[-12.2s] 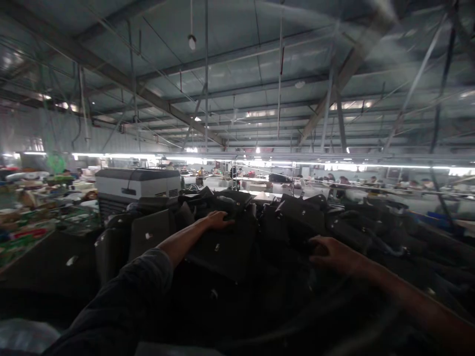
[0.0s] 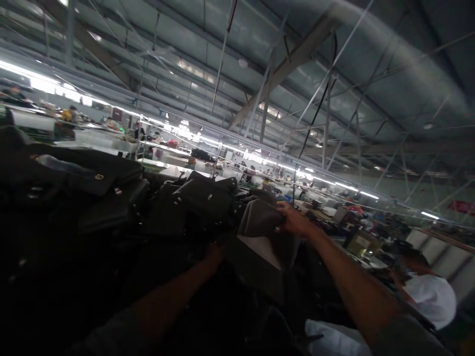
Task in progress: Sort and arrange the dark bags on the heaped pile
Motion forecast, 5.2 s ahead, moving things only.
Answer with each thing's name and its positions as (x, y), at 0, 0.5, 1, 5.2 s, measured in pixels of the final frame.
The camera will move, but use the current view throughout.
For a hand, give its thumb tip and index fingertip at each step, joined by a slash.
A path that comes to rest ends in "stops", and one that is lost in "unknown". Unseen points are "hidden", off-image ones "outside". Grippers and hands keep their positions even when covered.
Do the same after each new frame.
dark flap bag with metal clasp: (261, 247) (265, 245) (338, 344) hidden
right hand: (279, 232)/(275, 218) (270, 231)/(271, 226) (333, 234)/(334, 239) unknown

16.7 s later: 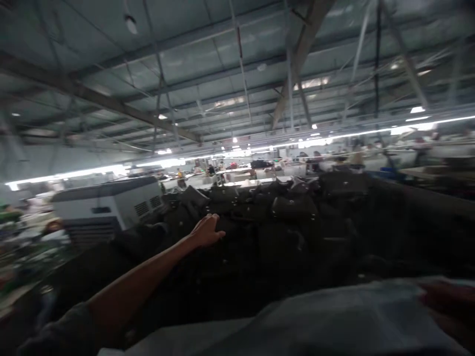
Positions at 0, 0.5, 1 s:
dark flap bag with metal clasp: hidden (180, 246) (148, 244)
left hand: (223, 235)/(219, 222) (168, 270)/(171, 237) (151, 217)/(144, 212)

